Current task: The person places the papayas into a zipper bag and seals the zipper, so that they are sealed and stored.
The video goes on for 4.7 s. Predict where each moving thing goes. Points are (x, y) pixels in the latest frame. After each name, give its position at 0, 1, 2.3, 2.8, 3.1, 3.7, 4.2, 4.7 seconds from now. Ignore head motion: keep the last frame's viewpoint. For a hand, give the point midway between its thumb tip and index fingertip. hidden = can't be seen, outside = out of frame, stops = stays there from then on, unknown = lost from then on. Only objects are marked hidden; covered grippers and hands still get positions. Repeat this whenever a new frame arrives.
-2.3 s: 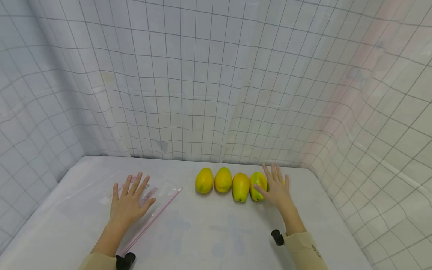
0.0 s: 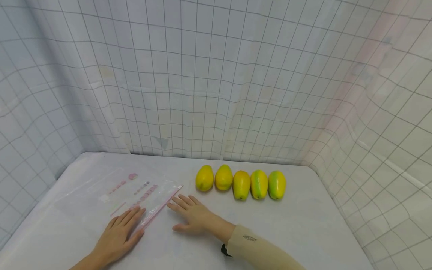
left hand: (139, 220) (138, 220) (139, 228) (135, 226) (132, 228) (128, 221) (127, 220) (125, 218)

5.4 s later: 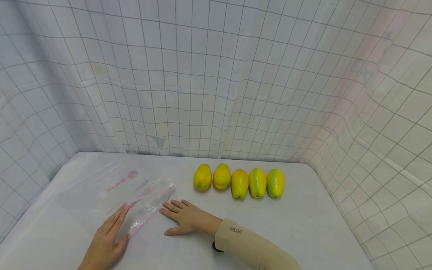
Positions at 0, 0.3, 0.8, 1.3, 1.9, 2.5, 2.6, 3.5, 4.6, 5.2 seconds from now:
clear plastic zipper bag with pink seal: (115, 195) (115, 194) (114, 195) (115, 196) (117, 196) (120, 195) (121, 195) (123, 195) (125, 194) (127, 194)
yellow-green papaya: (275, 183) (275, 183) (275, 183) (275, 183) (275, 183) (275, 183) (275, 182) (280, 182) (279, 176) (253, 171)
left hand: (121, 220) (117, 221) (120, 222) (123, 220) (128, 218) (132, 215) (133, 215) (136, 217) (138, 216) (140, 216)

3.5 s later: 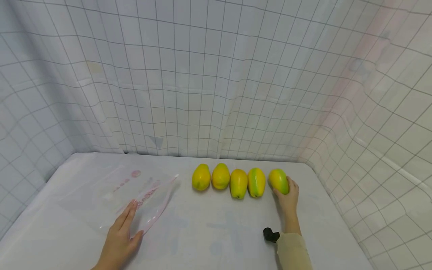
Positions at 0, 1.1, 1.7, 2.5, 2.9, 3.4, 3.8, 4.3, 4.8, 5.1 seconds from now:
yellow-green papaya: (279, 181) (277, 175) (252, 171) (218, 180) (199, 191) (178, 202) (167, 206) (162, 207) (161, 205) (160, 205)
left hand: (134, 218) (136, 217) (138, 217) (141, 216) stops
right hand: (274, 183) (273, 177) (248, 171) (214, 182) (197, 192) (176, 202) (165, 205) (157, 206) stops

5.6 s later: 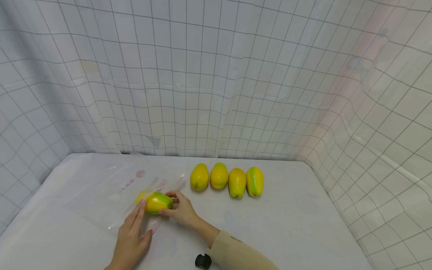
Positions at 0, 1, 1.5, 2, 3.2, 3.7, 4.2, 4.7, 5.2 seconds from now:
yellow-green papaya: (153, 202) (149, 196) stops
right hand: (156, 202) (154, 195) (152, 194) (152, 194) (211, 174) (241, 176) (252, 180) (250, 184) (251, 184)

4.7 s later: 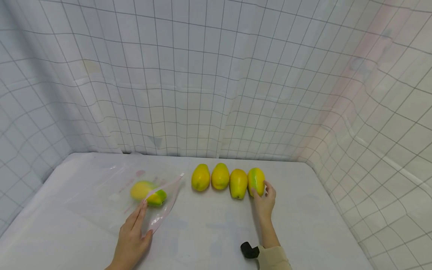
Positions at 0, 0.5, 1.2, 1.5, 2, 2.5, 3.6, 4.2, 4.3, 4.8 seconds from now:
yellow papaya with green stripe: (256, 182) (257, 182) (259, 182) (261, 180) (252, 173) (230, 175) (186, 197) (178, 204) (178, 204) (171, 203)
right hand: (251, 185) (252, 185) (255, 184) (257, 182) (249, 176) (227, 179) (186, 199) (178, 204) (177, 204) (171, 203)

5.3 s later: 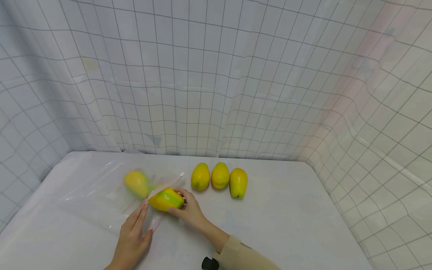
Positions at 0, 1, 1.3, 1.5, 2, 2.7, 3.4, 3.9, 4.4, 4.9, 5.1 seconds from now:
yellow-green papaya: (138, 184) (134, 181) (133, 180) (133, 180) (132, 177) stops
yellow papaya with green stripe: (166, 200) (158, 197) (155, 198) (155, 197) (154, 193) stops
right hand: (164, 198) (158, 198) (158, 198) (159, 198) (157, 195) (157, 194) (170, 189) (205, 176) (230, 178) (232, 183) (232, 184)

